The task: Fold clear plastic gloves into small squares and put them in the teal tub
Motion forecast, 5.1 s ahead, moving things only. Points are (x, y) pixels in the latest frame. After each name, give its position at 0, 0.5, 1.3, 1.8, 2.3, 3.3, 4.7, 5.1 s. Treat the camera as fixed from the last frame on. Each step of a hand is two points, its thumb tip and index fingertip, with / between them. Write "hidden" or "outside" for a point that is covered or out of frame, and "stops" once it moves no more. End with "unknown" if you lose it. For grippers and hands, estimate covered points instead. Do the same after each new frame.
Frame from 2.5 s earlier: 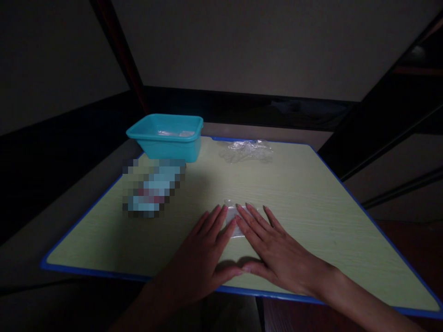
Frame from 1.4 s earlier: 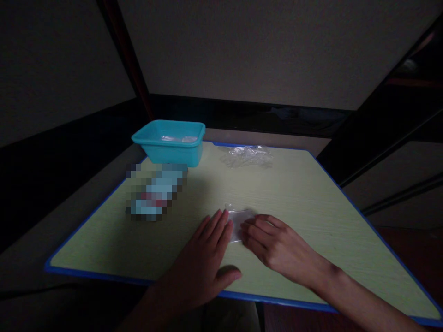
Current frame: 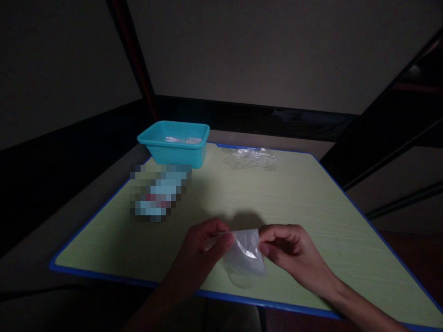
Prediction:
folded clear plastic glove: (244, 255) (242, 264) (238, 252) (241, 275) (239, 252) (239, 246) (222, 236) (215, 206)
left hand: (233, 236)/(228, 246) (235, 242)/(229, 258) (226, 232)/(219, 250) (237, 241)/(230, 260) (224, 227)/(221, 244) (224, 224)/(223, 239) (206, 253)/(216, 211) (201, 223)/(203, 190)
right hand: (257, 248)/(254, 256) (253, 236)/(258, 253) (243, 239)/(247, 246) (237, 264)/(249, 267) (243, 250)/(258, 261) (248, 248)/(239, 237) (227, 251)/(221, 212) (217, 214)/(216, 188)

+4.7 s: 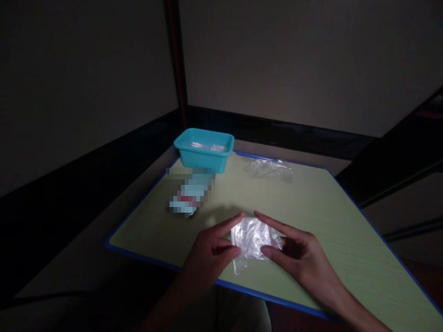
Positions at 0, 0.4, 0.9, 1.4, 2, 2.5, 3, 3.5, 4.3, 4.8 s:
folded clear plastic glove: (253, 237) (247, 211) (243, 191) (250, 180) (253, 144) (209, 147) (201, 154) (199, 151) stops
left hand: (241, 250)/(244, 215) (235, 224)/(232, 195) (235, 202)/(229, 178) (213, 155)/(209, 155) (208, 161)/(204, 163) (208, 163)/(205, 161) (210, 163)/(206, 159) (213, 158)/(208, 160) (214, 156)/(208, 163) (214, 156)/(208, 164)
right hand: (260, 250)/(252, 216) (253, 218)/(247, 195) (246, 192)/(245, 183) (253, 180)/(253, 170) (258, 145)/(256, 133) (216, 142)/(205, 137) (202, 153)/(191, 151) (203, 149)/(194, 146) (201, 139)/(188, 143) unknown

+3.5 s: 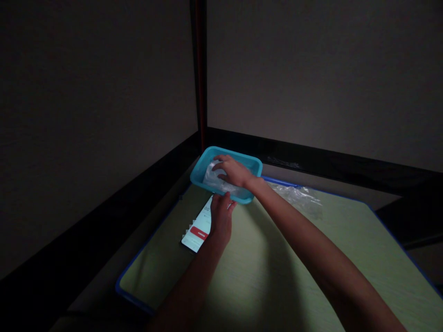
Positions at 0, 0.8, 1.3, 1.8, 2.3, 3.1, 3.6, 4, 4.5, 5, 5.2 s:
clear plastic glove: (298, 200) (298, 200) (298, 200) (298, 200) (298, 200) (298, 200) (298, 200) (298, 200) (289, 197) (289, 225) (290, 249)
left hand: (231, 191)/(226, 192) (233, 188)/(225, 196) (233, 189)/(226, 197) (233, 188)/(227, 197) (234, 188)/(228, 195) (236, 186)/(228, 194) (237, 187)/(230, 189) (238, 189)/(230, 189) (244, 202)/(237, 199) (264, 234)/(265, 232) (273, 250)/(278, 236)

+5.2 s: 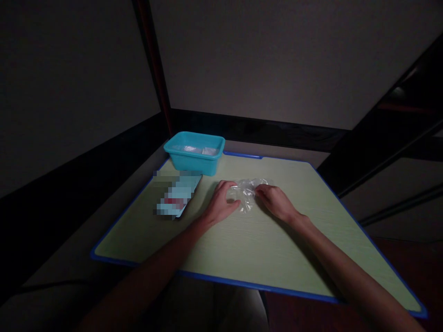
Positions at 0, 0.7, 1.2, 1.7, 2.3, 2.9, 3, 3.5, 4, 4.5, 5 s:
clear plastic glove: (247, 194) (258, 219) (263, 213) (263, 205) (266, 214) (266, 217) (263, 217) (261, 219) (265, 223) (265, 224) (260, 220)
left hand: (237, 201)/(239, 188) (245, 200)/(239, 201) (241, 196)/(238, 188) (228, 182)/(218, 173) (263, 231)/(271, 220) (268, 251)/(274, 238) (270, 243)/(271, 237) (269, 262)/(278, 232) (271, 277)/(284, 246) (272, 280)/(284, 249) unknown
right hand: (258, 192)/(254, 196) (274, 194)/(273, 195) (276, 201)/(276, 189) (289, 198)/(285, 185) (273, 209)/(269, 188) (290, 188)/(289, 171) (281, 189)/(276, 176) (256, 205)/(247, 196) (266, 198)/(261, 190) (243, 211)/(233, 203) (236, 186)/(233, 176)

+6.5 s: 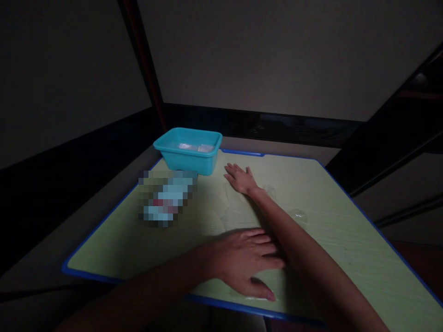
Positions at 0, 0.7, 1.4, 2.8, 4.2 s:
left hand: (274, 299)/(286, 267) (273, 299)/(290, 260) (275, 301)/(289, 262) (273, 278)/(280, 229) (250, 277)/(259, 250)
right hand: (225, 175)/(222, 168) (221, 219)/(207, 203) (213, 194)/(209, 179) (252, 175)/(245, 167) (284, 219)/(285, 215)

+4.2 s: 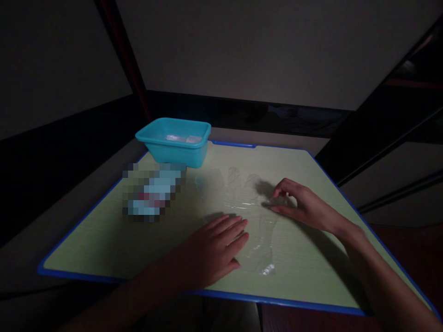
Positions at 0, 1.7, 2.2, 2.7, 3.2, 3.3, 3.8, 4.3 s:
clear plastic glove: (248, 214) hidden (243, 231) (246, 224) (252, 211) (253, 212) (255, 205) (262, 197)
left hand: (238, 265)/(247, 239) (216, 215)/(216, 221) (221, 186)/(223, 180) (217, 199)/(221, 177) (222, 202)/(229, 194) (225, 224)/(228, 215) (232, 245)/(235, 232) (233, 242)/(236, 237)
right hand: (272, 209)/(273, 205) (315, 215)/(317, 220) (260, 188)/(267, 189) (265, 183)/(272, 186) (275, 181)/(275, 183) (276, 182)/(274, 184) (278, 181)/(274, 181) (288, 176)/(285, 175)

